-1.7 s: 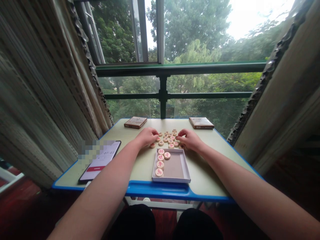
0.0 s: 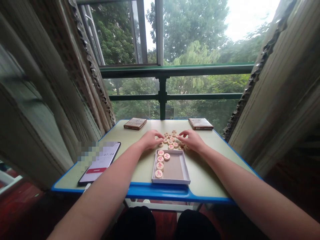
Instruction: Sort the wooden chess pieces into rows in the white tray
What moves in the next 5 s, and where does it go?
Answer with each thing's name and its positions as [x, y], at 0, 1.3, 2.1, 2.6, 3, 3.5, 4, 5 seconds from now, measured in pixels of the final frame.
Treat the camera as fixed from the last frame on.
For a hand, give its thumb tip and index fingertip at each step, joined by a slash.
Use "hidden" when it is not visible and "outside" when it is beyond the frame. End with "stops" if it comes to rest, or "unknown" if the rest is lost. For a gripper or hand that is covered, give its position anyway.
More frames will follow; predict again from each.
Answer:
left hand: [163, 139]/[164, 138] [153, 138]/[159, 136] [155, 139]/[160, 137] [152, 137]/[155, 135] [148, 135]/[153, 132] [147, 136]/[151, 133] [150, 148]/[154, 143] [151, 145]/[154, 141]
right hand: [177, 136]/[179, 136] [177, 142]/[175, 142] [178, 138]/[177, 137] [180, 136]/[179, 136] [179, 137]/[180, 138] [179, 137]/[179, 136] [179, 138]/[178, 137] [179, 140]/[177, 140]

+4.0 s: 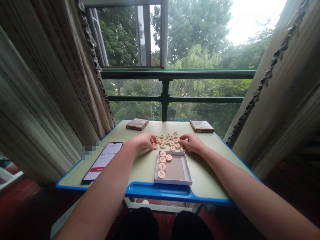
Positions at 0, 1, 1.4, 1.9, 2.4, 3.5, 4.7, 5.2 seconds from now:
left hand: [152, 150]/[156, 145] [153, 147]/[156, 143] [157, 148]/[154, 146] [158, 150]/[154, 146] [155, 149]/[156, 145] [165, 142]/[164, 140] [153, 140]/[158, 139] [158, 147]/[155, 145]
right hand: [180, 140]/[179, 139] [181, 142]/[179, 142] [180, 142]/[179, 142] [181, 142]/[179, 142] [179, 142]/[180, 142] [179, 139]/[179, 138] [178, 146]/[177, 146] [178, 145]/[178, 146]

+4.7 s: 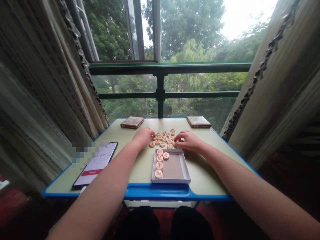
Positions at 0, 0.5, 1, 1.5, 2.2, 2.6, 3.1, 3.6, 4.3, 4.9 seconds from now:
round wooden chess piece with red character: [176, 143] [175, 142] [160, 158] [157, 174] [157, 166] [158, 172] [166, 173] [168, 173] [157, 172] [157, 174]
left hand: [149, 138]/[155, 137] [154, 145]/[152, 143] stops
right hand: [175, 143]/[174, 143] [175, 142]/[175, 142] [165, 159]/[159, 156] [162, 174]/[154, 175] [159, 168]/[154, 167] [161, 174]/[155, 175] [171, 168]/[170, 169] [170, 174]/[172, 172] [159, 175]/[160, 171] [162, 171]/[157, 172]

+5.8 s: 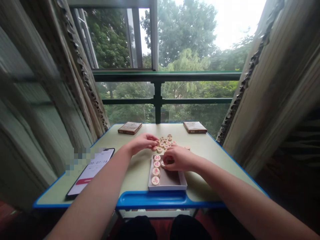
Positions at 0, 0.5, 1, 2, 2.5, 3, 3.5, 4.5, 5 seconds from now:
round wooden chess piece with red character: [163, 163] [178, 142] [178, 140] hidden hidden hidden hidden hidden hidden
round wooden chess piece with red character: hidden hidden hidden hidden [176, 145] [168, 161] [164, 162] stops
round wooden chess piece with red character: hidden [156, 145] [153, 148] [165, 141] [159, 138] stops
left hand: [160, 144]/[159, 142] [159, 147]/[158, 145] [153, 149]/[153, 149] [167, 139]/[164, 143] [162, 136]/[160, 139] stops
right hand: [165, 166]/[164, 163] [177, 141]/[179, 141] [177, 139]/[179, 139] [171, 143]/[169, 139] [175, 143]/[176, 143] [168, 163]/[167, 163] [166, 164]/[165, 164] stops

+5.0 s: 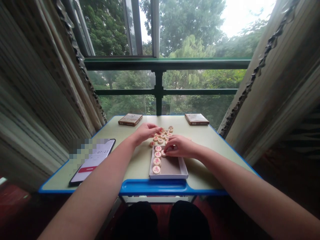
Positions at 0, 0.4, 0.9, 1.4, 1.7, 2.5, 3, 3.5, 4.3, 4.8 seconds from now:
round wooden chess piece with red character: [162, 130] [164, 130] [166, 134] [166, 135] [167, 135] [165, 148] stops
left hand: [163, 128]/[161, 131] [165, 130]/[163, 132] [167, 137]/[166, 136] [167, 137]/[166, 137] [167, 138]/[166, 139] [160, 132]/[160, 136] [158, 134]/[157, 138] [156, 134]/[155, 137] [157, 136]/[156, 139] [162, 145]/[163, 143]
right hand: [165, 153]/[164, 153] [168, 136]/[168, 133] [168, 137]/[169, 137] [167, 136]/[167, 138] [167, 138]/[167, 135] [165, 152]/[166, 149] [164, 153]/[165, 149] [167, 155]/[162, 145] [164, 153]/[165, 148] [165, 154]/[164, 148]

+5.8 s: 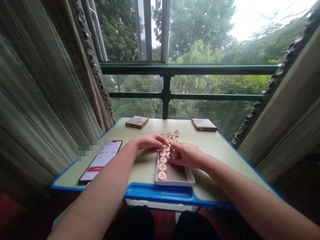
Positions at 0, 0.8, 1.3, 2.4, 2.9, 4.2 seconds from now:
round wooden chess piece with red character: hidden hidden [159, 147] [157, 138] [171, 140] [174, 168]
left hand: [165, 148]/[169, 146] [164, 141]/[164, 138] [163, 139]/[163, 138] [161, 142]/[158, 139] [172, 139]/[169, 137] [166, 130]/[162, 132]
right hand: [171, 160]/[171, 154] [176, 144]/[175, 146] [179, 141]/[178, 140] [178, 138]/[177, 139] [173, 143]/[176, 145] [176, 168]/[175, 163]

